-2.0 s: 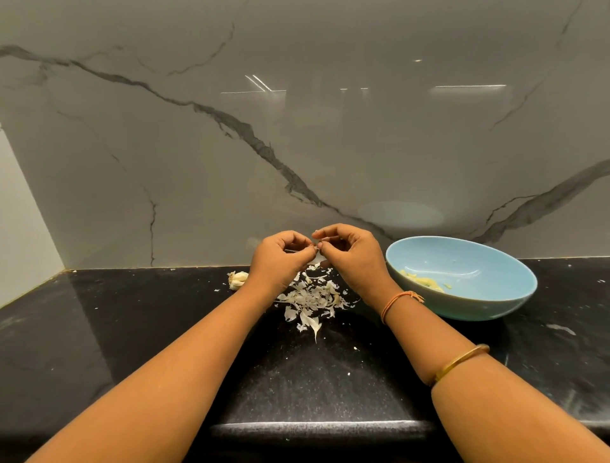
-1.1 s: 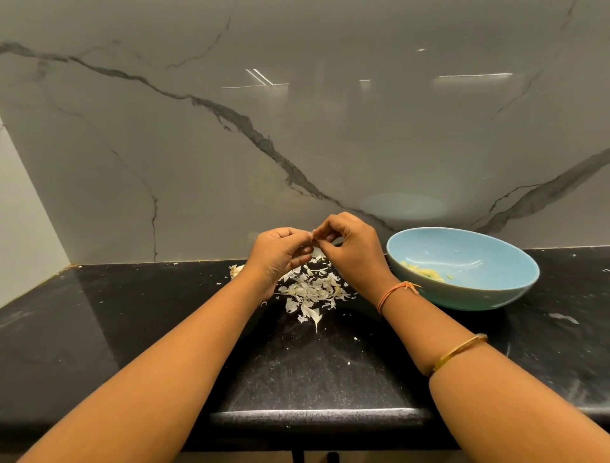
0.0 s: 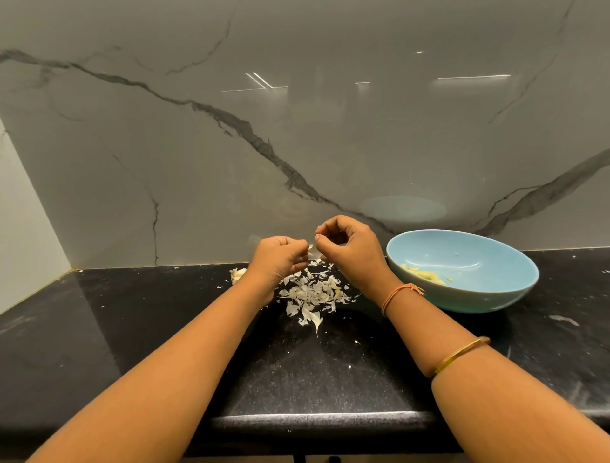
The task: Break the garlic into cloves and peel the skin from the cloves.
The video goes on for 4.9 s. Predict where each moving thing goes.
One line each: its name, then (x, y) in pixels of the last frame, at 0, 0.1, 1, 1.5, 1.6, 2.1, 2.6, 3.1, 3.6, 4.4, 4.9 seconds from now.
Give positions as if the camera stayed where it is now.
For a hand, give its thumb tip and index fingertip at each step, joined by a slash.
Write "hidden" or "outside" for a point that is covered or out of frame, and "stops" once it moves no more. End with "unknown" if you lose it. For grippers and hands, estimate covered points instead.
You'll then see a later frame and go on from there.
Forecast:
small garlic clove: (310, 247) (310, 250) (313, 239) (307, 237) (307, 236) (309, 234) (306, 238) (304, 239) (309, 240) (310, 236) (319, 233)
left hand: (306, 247)/(307, 251) (306, 251)/(306, 247) (307, 226)/(313, 248) (303, 231)/(309, 245) (302, 228)/(307, 245) (304, 228)/(313, 245) (304, 232)/(305, 244) (298, 227)/(303, 249) (304, 225)/(307, 247) (304, 225)/(313, 243) (312, 230)/(315, 230)
right hand: (317, 238)/(315, 238) (320, 238)/(319, 234) (316, 220)/(316, 250) (309, 235)/(313, 250) (309, 239)/(310, 248) (310, 232)/(313, 249) (309, 237)/(308, 240) (306, 238)/(306, 247) (310, 240)/(310, 245) (312, 237)/(310, 236) (316, 235)/(317, 234)

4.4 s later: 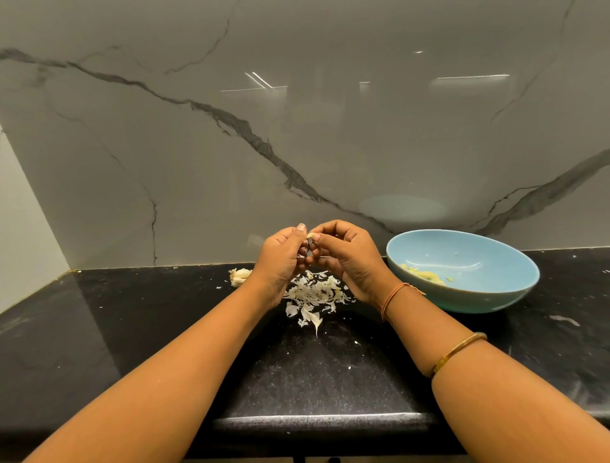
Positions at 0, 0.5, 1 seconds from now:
left hand: (304, 225)/(312, 243) (311, 230)/(314, 230) (308, 231)/(306, 217)

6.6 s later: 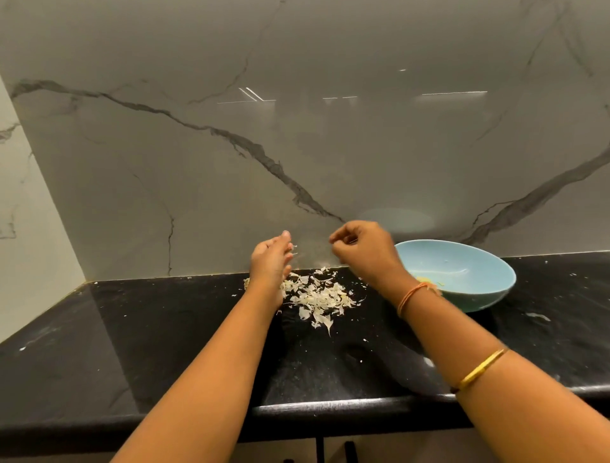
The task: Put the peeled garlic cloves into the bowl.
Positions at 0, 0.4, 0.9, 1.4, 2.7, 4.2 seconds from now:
left hand: (288, 233)/(289, 239) (288, 263)/(305, 256) (298, 256)/(303, 252) (294, 258)/(301, 250) (331, 290)/(336, 267) (329, 265)/(328, 266)
right hand: (335, 242)/(330, 242) (406, 259)/(404, 265) (343, 261)/(338, 264) (335, 274)/(325, 270) (337, 261)/(332, 261) (332, 257)/(334, 265)

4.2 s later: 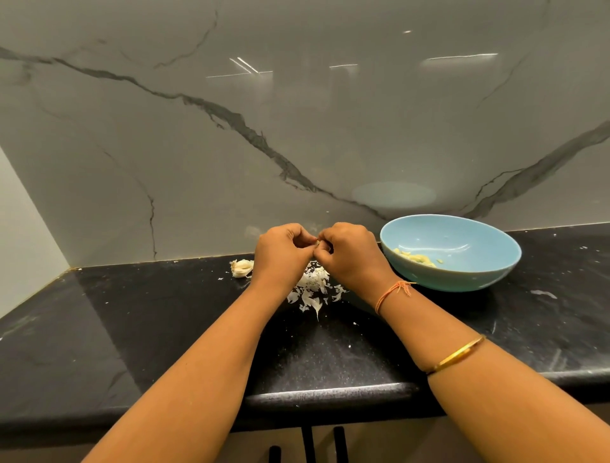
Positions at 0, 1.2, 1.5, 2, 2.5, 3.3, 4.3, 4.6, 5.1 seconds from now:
small garlic clove: (317, 242) (316, 243) (320, 236) (310, 236) (319, 230) (324, 233) (298, 222) (307, 228) (314, 231)
left hand: (319, 245)/(317, 246) (314, 243)/(312, 245) (320, 240)/(317, 238) (312, 236)/(305, 235) (316, 238)/(317, 233) (324, 237)/(323, 233) (300, 222)/(304, 223) (304, 232)/(308, 225) (312, 233)/(311, 225)

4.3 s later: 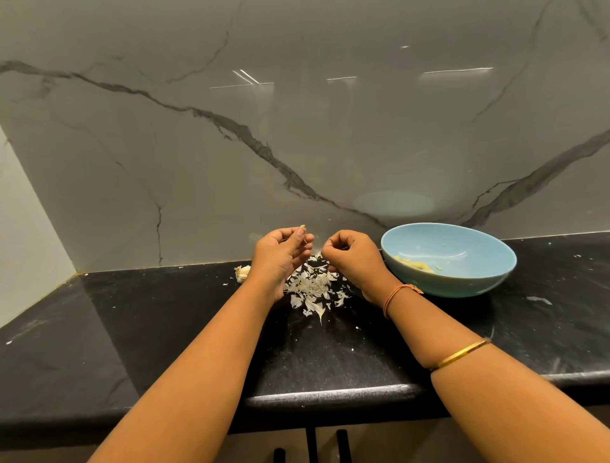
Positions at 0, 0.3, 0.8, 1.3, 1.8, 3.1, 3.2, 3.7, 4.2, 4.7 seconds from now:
small garlic clove: (302, 229) (310, 235) (317, 239) (316, 242) stops
left hand: (304, 230)/(307, 231) (308, 239)/(311, 232) (315, 240)/(315, 232) stops
right hand: (323, 250)/(325, 253) (320, 245)/(326, 247) (322, 236)/(321, 243) (318, 243)/(314, 249) (319, 245)/(317, 252) (326, 247)/(318, 243) (327, 245)/(317, 242) (319, 242)/(317, 245) stops

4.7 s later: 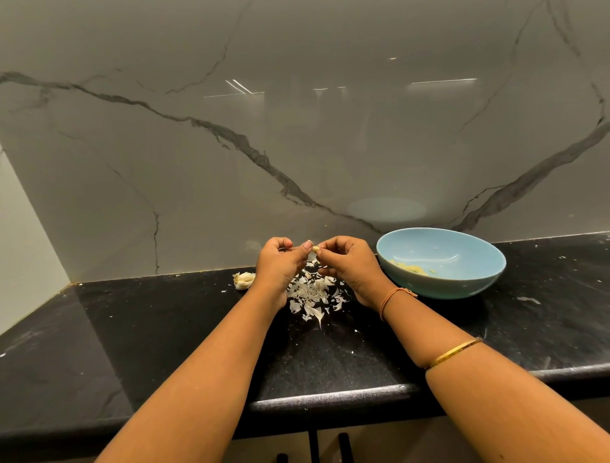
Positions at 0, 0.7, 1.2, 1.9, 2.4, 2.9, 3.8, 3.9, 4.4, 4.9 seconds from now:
left hand: (311, 243)/(295, 242) (313, 243)/(297, 242) (312, 244)/(297, 242) (312, 240)/(303, 235) (314, 241)/(313, 235) (312, 243)/(308, 236) stops

